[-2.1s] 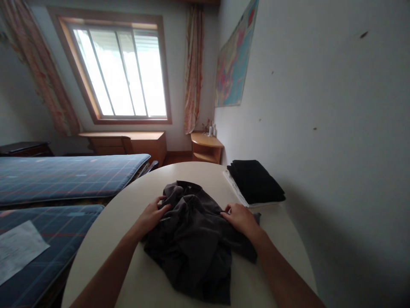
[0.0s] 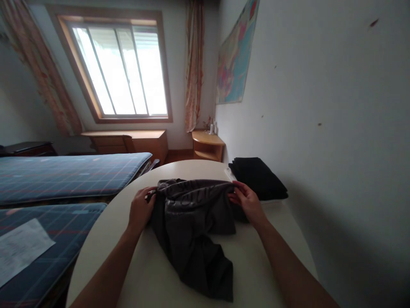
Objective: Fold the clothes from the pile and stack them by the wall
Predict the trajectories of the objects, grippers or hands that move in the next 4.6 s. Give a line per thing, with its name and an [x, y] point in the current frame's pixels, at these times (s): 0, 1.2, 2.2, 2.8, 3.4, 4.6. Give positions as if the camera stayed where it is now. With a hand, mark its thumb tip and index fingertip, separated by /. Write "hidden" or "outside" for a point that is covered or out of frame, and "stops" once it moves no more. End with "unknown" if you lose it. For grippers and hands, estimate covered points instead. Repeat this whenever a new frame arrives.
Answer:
dark gray printed T-shirt: [191, 224] [186, 215] [188, 208] [187, 207] [201, 232] [192, 232]
left hand: [156, 194]/[157, 188] [226, 301]/[229, 267] [178, 203]/[173, 201] [161, 190]/[157, 189] [188, 216]/[188, 213] [166, 197]/[165, 193]
right hand: [233, 187]/[231, 181] [226, 218]/[221, 191] [241, 190]/[240, 184] [225, 204]/[215, 193] [256, 189]/[249, 182] [208, 279]/[202, 274]

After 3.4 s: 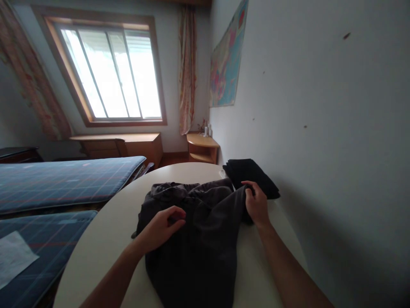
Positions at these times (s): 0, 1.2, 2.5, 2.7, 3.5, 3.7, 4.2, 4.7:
dark gray printed T-shirt: [195, 235] [187, 236] [186, 246] [184, 245] [180, 227] [182, 231] stops
left hand: [182, 220]/[183, 217] [160, 201]/[159, 197] [159, 202]/[159, 189] [157, 198]/[156, 190] unknown
right hand: [249, 189]/[242, 183] [203, 284]/[197, 279] [216, 204]/[215, 193] [220, 200]/[220, 194] [205, 178]/[204, 170] [209, 198]/[208, 189] [221, 192]/[217, 192] [229, 216]/[229, 203]

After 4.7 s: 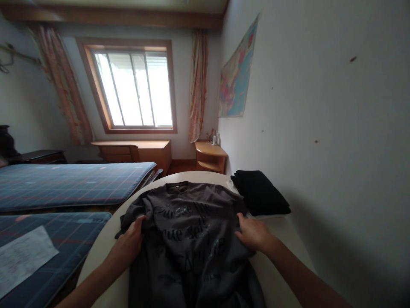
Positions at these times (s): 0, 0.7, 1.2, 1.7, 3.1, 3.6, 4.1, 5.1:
dark gray printed T-shirt: [190, 243] [183, 240] [175, 233] [172, 249] [180, 240] [175, 238] [175, 236] [169, 236]
left hand: [140, 235]/[146, 220] [130, 217]/[124, 203] unknown
right hand: [236, 229]/[237, 215] [225, 244]/[223, 236] [237, 266]/[233, 267] outside [190, 271]/[182, 271] [234, 203]/[233, 198] [231, 195]/[229, 197] [207, 195]/[212, 189]

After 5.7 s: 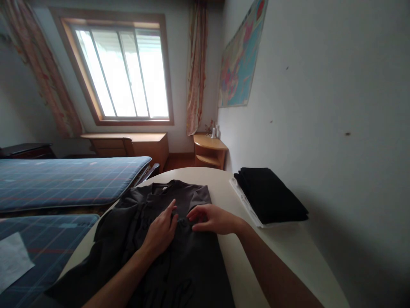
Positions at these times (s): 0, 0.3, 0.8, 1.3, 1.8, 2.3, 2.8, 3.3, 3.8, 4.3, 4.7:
dark gray printed T-shirt: [161, 252] [162, 253] [160, 254] [162, 251] [160, 253] [166, 253] [179, 251] [178, 256] [170, 271] [175, 266] [176, 256]
left hand: [176, 215]/[176, 200] [187, 225]/[192, 211] [180, 216]/[182, 210] [177, 217]/[180, 209] [181, 220]/[183, 213] [200, 228]/[199, 212] unknown
right hand: [194, 229]/[190, 218] [206, 212]/[202, 201] [201, 200]/[197, 190] [204, 221]/[202, 204] [211, 225]/[207, 211] [224, 227]/[216, 221] [239, 227]/[236, 218] [237, 244]/[234, 219] [240, 246]/[232, 229] [238, 226]/[242, 227] [234, 226]/[232, 223]

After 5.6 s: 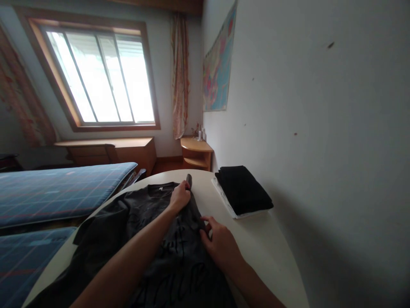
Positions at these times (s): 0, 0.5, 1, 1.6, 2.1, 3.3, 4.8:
dark gray printed T-shirt: [155, 246] [143, 249] [142, 249] [154, 236] [171, 235] [163, 249] [153, 258]
left hand: [185, 192]/[189, 187] [172, 200]/[173, 193] [178, 204]/[190, 201] [189, 187]/[192, 185] [196, 189]/[196, 183] [133, 210]/[135, 197] [183, 227]/[188, 221]
right hand: [202, 234]/[198, 222] [181, 271]/[171, 241] [195, 249]/[200, 251] [209, 232]/[210, 231] [216, 221]/[218, 218] unknown

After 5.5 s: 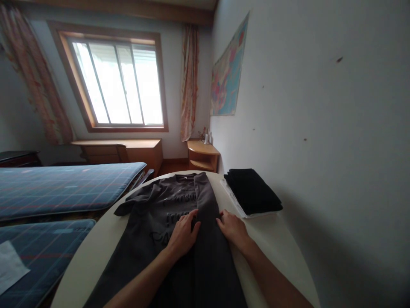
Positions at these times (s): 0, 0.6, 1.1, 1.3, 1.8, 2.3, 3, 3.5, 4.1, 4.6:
dark gray printed T-shirt: [176, 240] [175, 234] [175, 236] [174, 236] [174, 240] [175, 240] [174, 243] [173, 242] [175, 241] [190, 242]
left hand: [198, 222]/[198, 210] [198, 202]/[200, 197] [193, 203]/[196, 194] [197, 207]/[195, 193] [192, 218]/[195, 212] [219, 306]/[232, 280] outside outside outside unknown
right hand: [219, 219]/[220, 217] [218, 219]/[218, 217] [219, 223]/[216, 214] [219, 223]/[217, 215] [218, 223]/[220, 220] [216, 223]/[213, 213] [215, 223]/[213, 213] [216, 220]/[212, 214] [213, 201]/[211, 197] [221, 202]/[220, 206]

